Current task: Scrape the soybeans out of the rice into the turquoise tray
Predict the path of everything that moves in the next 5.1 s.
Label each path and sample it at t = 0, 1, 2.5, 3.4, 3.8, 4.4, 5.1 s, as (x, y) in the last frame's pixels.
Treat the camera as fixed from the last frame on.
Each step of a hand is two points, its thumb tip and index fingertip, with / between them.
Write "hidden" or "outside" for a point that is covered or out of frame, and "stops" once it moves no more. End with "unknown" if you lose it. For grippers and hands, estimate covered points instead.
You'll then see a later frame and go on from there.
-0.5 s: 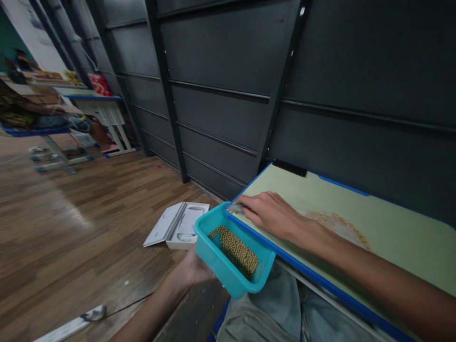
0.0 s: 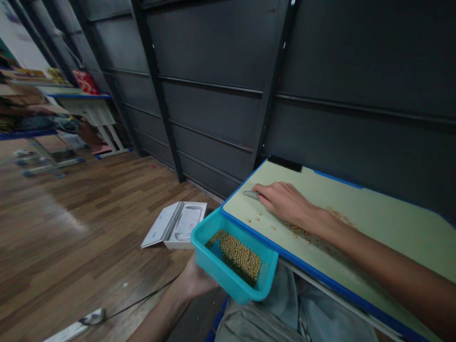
turquoise plastic tray: (234, 256) (252, 280) (260, 283) (249, 272) (242, 265) (246, 267) (255, 279)
clear plastic protractor: (253, 195) (266, 208) (280, 217) (269, 223) (252, 208) (269, 213) (286, 230)
left hand: (219, 244)/(230, 244) (241, 267)/(251, 265) (245, 261)/(258, 267) (236, 258)/(245, 258) (229, 254)/(236, 253) (233, 258)/(242, 257) (239, 263)/(256, 263)
right hand: (262, 196)/(257, 197) (275, 206)/(264, 201) (288, 215)/(276, 205) (277, 221)/(264, 211) (259, 207)/(248, 199) (278, 210)/(266, 201) (296, 231)/(282, 219)

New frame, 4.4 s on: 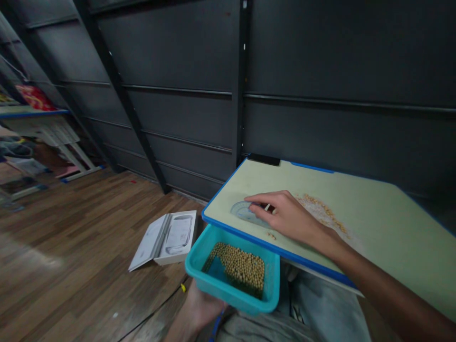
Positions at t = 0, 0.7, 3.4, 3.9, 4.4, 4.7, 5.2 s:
turquoise plastic tray: (234, 269) (245, 278) hidden (284, 290) (281, 289) (283, 290) (287, 293)
clear plastic protractor: (246, 212) (264, 225) (348, 198) (341, 201) (337, 209) (333, 209) (328, 208)
left hand: (221, 263)/(229, 259) (228, 266)/(244, 263) unknown
right hand: (253, 207)/(242, 201) (273, 224)/(259, 215) (356, 195)/(350, 189) (350, 198)/(342, 193) (343, 203)/(336, 198) (339, 203)/(332, 198) (334, 204)/(324, 198)

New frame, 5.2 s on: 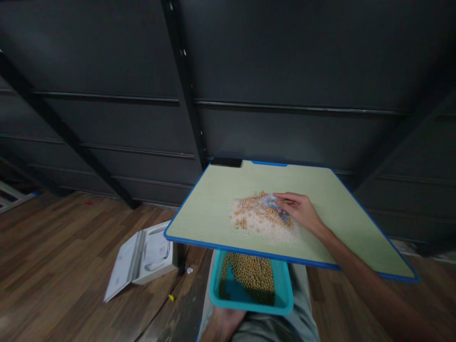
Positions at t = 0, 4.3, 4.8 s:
clear plastic protractor: (274, 205) (246, 239) (261, 218)
left hand: (230, 270)/(240, 269) (238, 266)/(249, 257) unknown
right hand: (278, 202)/(272, 196) (253, 236)/(247, 232) (269, 219)/(264, 213)

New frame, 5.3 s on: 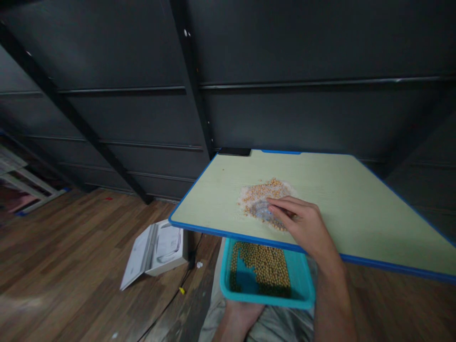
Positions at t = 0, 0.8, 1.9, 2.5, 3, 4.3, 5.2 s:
clear plastic protractor: (266, 211) (270, 213) (266, 219) (262, 225) (260, 228) (269, 212) (262, 220)
right hand: (273, 208)/(265, 203) (277, 211)/(271, 209) (274, 215)/(265, 211) (269, 221)/(261, 218) (268, 223)/(260, 219) (277, 209)/(270, 207) (271, 217)/(263, 213)

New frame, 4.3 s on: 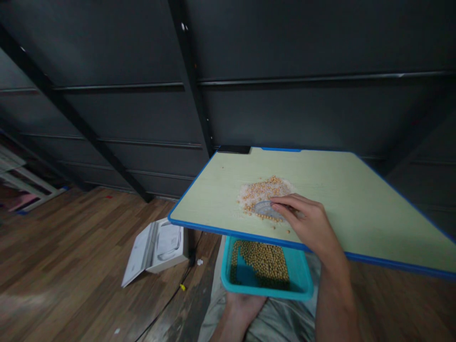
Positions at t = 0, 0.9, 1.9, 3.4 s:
clear plastic protractor: (269, 209) (262, 217) (269, 216) (266, 207)
right hand: (277, 207)/(269, 204) (270, 214)/(263, 211) (279, 213)/(271, 209) (276, 204)/(270, 201)

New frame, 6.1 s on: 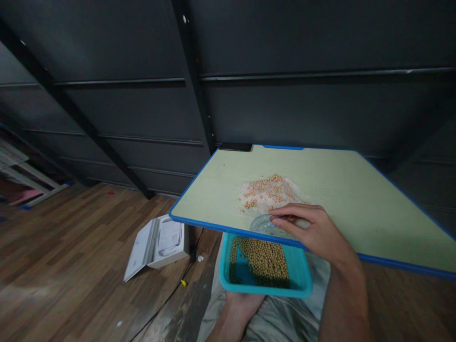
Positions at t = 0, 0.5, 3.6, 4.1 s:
clear plastic protractor: (267, 225) (274, 209) (316, 202) (311, 202)
right hand: (275, 222)/(268, 217) (286, 212)/(280, 201) (321, 199)/(327, 191) (316, 199)/(319, 191)

